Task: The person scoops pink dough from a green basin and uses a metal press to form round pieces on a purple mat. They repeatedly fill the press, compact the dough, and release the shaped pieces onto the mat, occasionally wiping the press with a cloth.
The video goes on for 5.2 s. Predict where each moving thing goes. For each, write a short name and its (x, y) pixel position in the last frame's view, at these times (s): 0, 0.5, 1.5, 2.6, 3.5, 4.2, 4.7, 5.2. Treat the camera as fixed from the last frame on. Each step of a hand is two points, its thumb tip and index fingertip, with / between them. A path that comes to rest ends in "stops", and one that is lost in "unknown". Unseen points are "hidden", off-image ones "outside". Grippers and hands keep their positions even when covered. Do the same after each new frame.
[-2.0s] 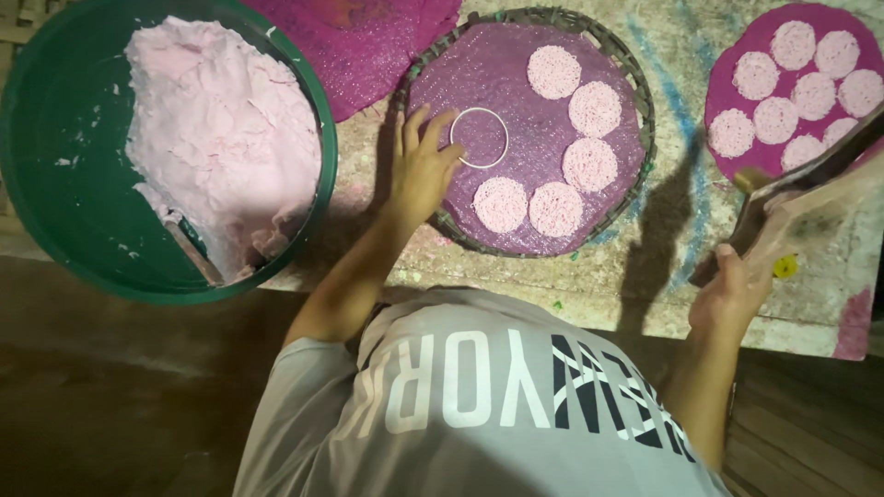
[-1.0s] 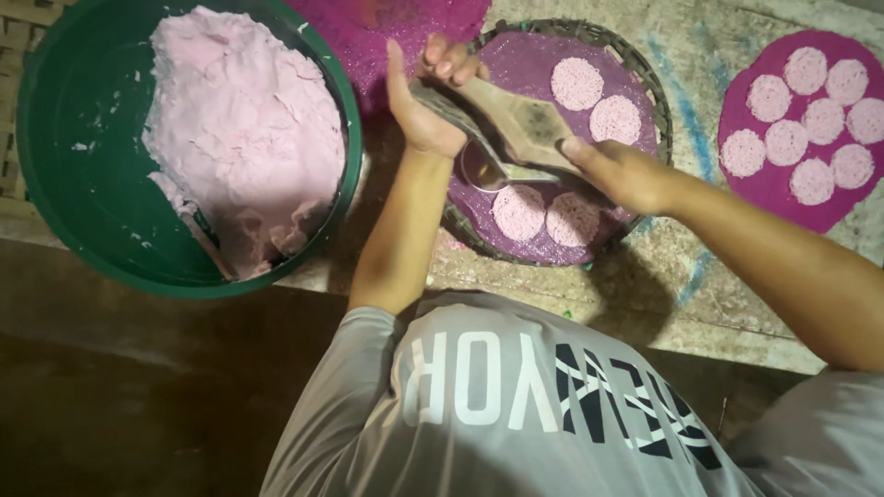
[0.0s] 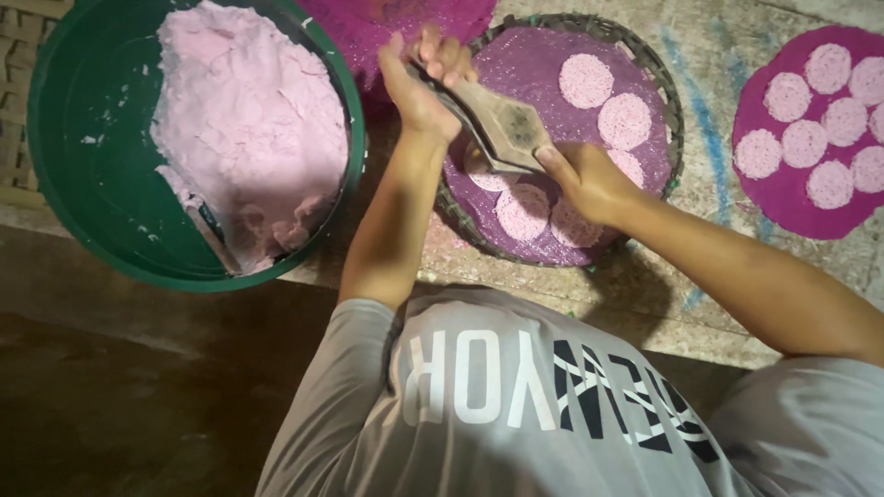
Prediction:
wooden dough press with brass nozzle: (507, 130) (520, 123) (641, 121) (750, 180) (232, 385) (12, 228) (19, 220) (22, 221)
metal dough knife: (217, 242) (217, 242) (217, 242) (217, 242) hidden hidden (47, 214) (127, 208)
left hand: (399, 36)/(424, 64) (412, 27)/(438, 52) (466, 182)/(486, 158) (569, 195)/(626, 96) (281, 397)/(317, 333) (63, 225)/(54, 219) (63, 212)/(70, 222) (65, 213)/(56, 214)
right hand: (544, 149)/(554, 174) (555, 133)/(565, 161) (659, 177)/(616, 181) (721, 244)/(682, 240) (354, 431)/(378, 380) (171, 256)/(179, 230) (118, 168)/(111, 155) (205, 199)/(175, 183)

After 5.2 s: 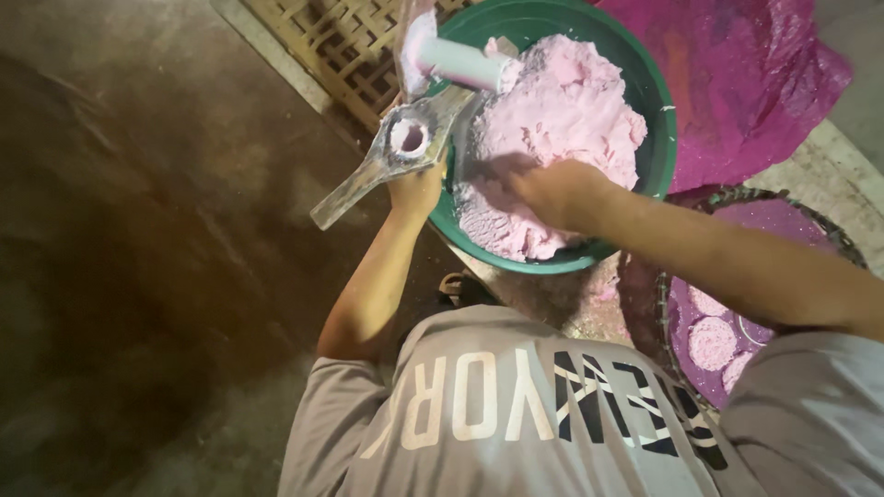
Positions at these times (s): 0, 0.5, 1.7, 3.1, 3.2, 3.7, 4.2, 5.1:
wooden dough press with brass nozzle: (414, 124) (468, 140) (512, 183) (504, 111) (509, 119) (516, 110) (701, 239) (845, 424)
white ring mold: (757, 323) (757, 323) (757, 323) (757, 323) (757, 323) (757, 323) (757, 323) (743, 338)
metal dough knife: (495, 168) (627, 252) (579, 216) (569, 227) (596, 192) (557, 163) (535, 195) (496, 252)
left hand: (443, 139)/(436, 135) (482, 161)/(469, 126) (509, 195)/(515, 132) (516, 135)/(502, 67) (523, 144)/(510, 73) (484, 111)/(477, 42) (629, 300)/(645, 293) (759, 395)/(782, 386)
right hand: (536, 198)/(516, 172) (641, 266)/(606, 249) (672, 269)/(662, 238) (593, 248)/(583, 209) (602, 214)/(594, 180) (593, 200)/(581, 163) (840, 263)/(840, 164) outside/(818, 460)

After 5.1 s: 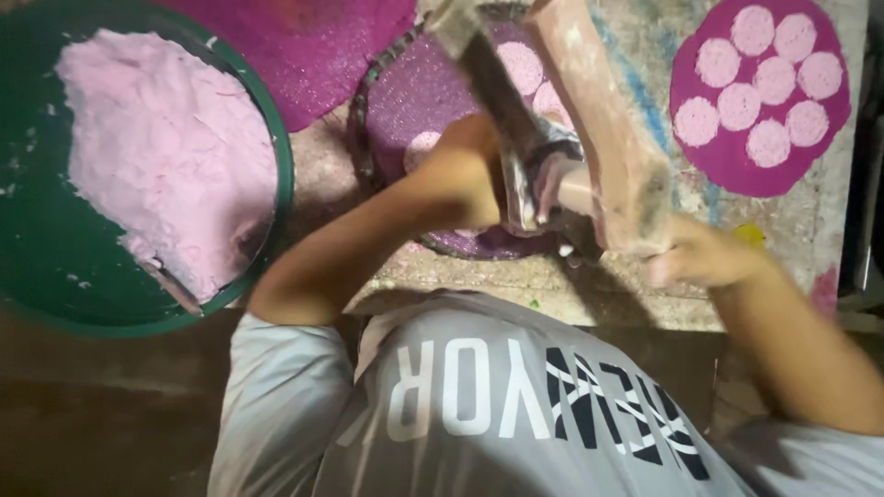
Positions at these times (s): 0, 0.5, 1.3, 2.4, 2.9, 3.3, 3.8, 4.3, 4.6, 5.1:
wooden dough press with brass nozzle: (580, 173) (661, 152) (541, 134) (548, 139) (548, 122) (546, 129) (615, 126) (651, 179) stops
white ring mold: (474, 173) (503, 152) (504, 157) (504, 157) (504, 157) (504, 157) (504, 157) (504, 157) (496, 162) (495, 162)
left hand: (511, 203)/(530, 172) (478, 188)/(488, 171) (412, 40)/(440, 50) (455, 41)/(469, 50) (452, 17)/(469, 30) (463, 98)/(476, 109) (492, 159)/(520, 127) (469, 180)/(498, 156) (491, 196)/(486, 122) (496, 199)/(486, 121)
right hand: (632, 280)/(586, 218) (658, 245)/(629, 193) (594, 157)/(584, 208) (589, 151)/(591, 210) (583, 141)/(585, 185) (590, 160)/(572, 183) (644, 176)/(600, 159) (657, 242)/(615, 203) (659, 246)/(632, 202) (663, 251)/(635, 203)

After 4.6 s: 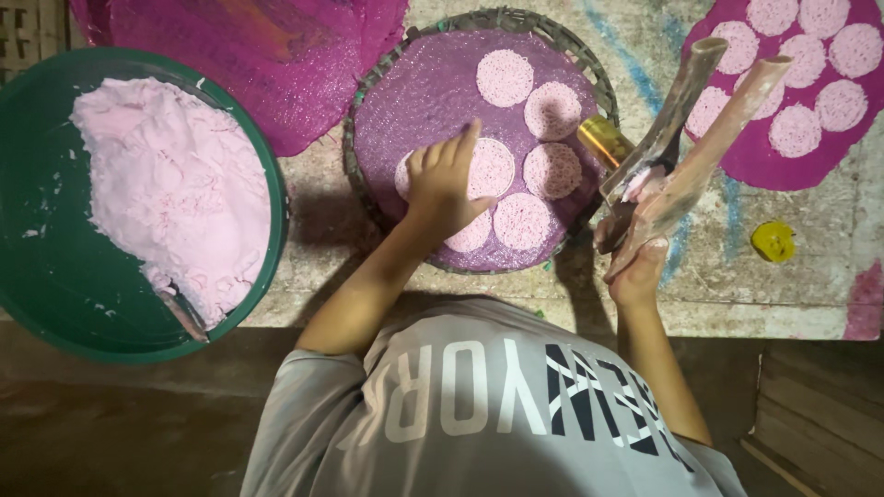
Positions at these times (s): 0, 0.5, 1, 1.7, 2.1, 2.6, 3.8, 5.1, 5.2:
wooden dough press with brass nozzle: (656, 177) (659, 177) (669, 174) (641, 153) (511, 149) (469, 123) (504, 96) (658, 155) (657, 152)
white ring mold: (485, 167) (488, 164) (443, 99) (456, 148) stops
round woven tray with purple mat: (481, 141) (481, 141) (483, 136) (496, 141) stops
left hand: (486, 199)/(473, 125) (492, 201)/(474, 124) (402, 93)/(348, 45) (451, 189)/(419, 111) (418, 52)/(454, 25) (356, 53)/(377, 71) (421, 47)/(434, 57) (440, 181)/(439, 172) (436, 169)/(434, 163)
right hand: (660, 247)/(635, 197) (665, 252)/(638, 198) (675, 247)/(631, 207) (647, 232)/(609, 191) (573, 160)/(556, 202) (519, 123)/(543, 173) (548, 105)/(567, 139) (671, 207)/(626, 191) (667, 212)/(625, 192)

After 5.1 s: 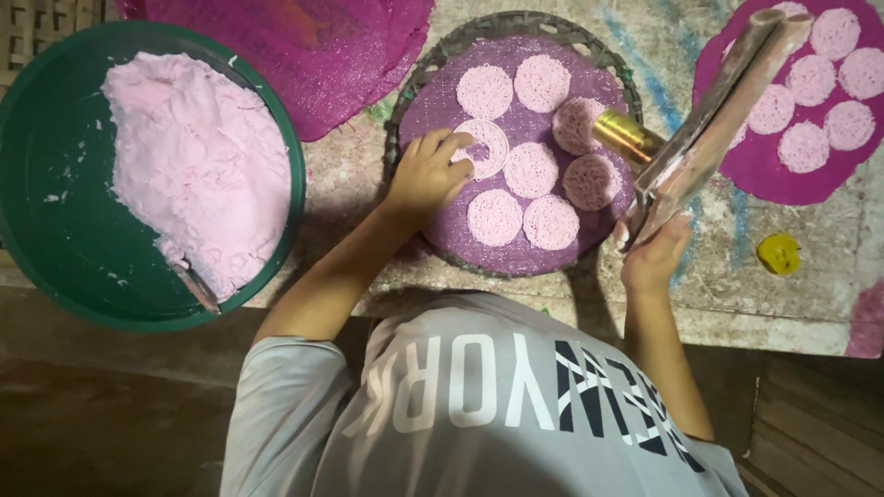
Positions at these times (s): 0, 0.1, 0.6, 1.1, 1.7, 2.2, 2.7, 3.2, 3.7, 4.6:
wooden dough press with brass nozzle: (680, 166) (680, 162) (418, 358) (317, 451) outside (15, 287) (13, 276) (141, 247) (108, 272) (39, 249)
metal dough knife: (197, 287) (197, 287) (197, 287) (197, 287) (197, 287) (222, 277) (249, 265) (152, 216) (95, 287) (104, 246)
left hand: (465, 180)/(465, 171) (463, 168)/(461, 162) (430, 378)/(461, 333) (281, 403)/(307, 363) (51, 301)/(45, 286) (48, 263)/(14, 262) (54, 251)/(3, 251) (167, 243)/(123, 206) (123, 262)/(63, 219) (97, 245)/(70, 229)
right hand: (691, 215)/(645, 200) (688, 220)/(645, 200) (480, 386)/(500, 307) (352, 496)/(367, 438) (124, 245)/(76, 223) (169, 209)/(181, 195) (266, 260)/(237, 266) (196, 200)/(175, 191) (165, 271)/(126, 255) (166, 251)/(139, 227)

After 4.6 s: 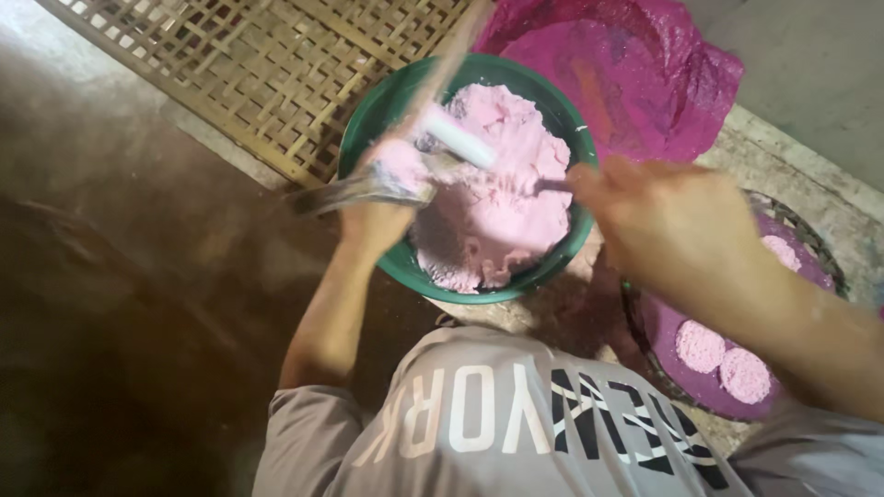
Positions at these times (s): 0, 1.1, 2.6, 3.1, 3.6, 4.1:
wooden dough press with brass nozzle: (403, 163) (363, 110) (777, 293) (753, 270) (744, 274) (807, 336)
metal dough knife: (541, 185) (471, 235) (499, 261) stops
left hand: (438, 181)/(426, 162) (397, 143)/(397, 126) (734, 161)/(755, 191) (713, 145)/(729, 171) (652, 254)/(657, 229) (649, 277)/(676, 268)
right hand: (580, 210)/(565, 187) (492, 227)/(482, 177) (822, 337)/(757, 354) (784, 304)/(752, 346) (793, 314)/(732, 315) (827, 400)/(770, 346)

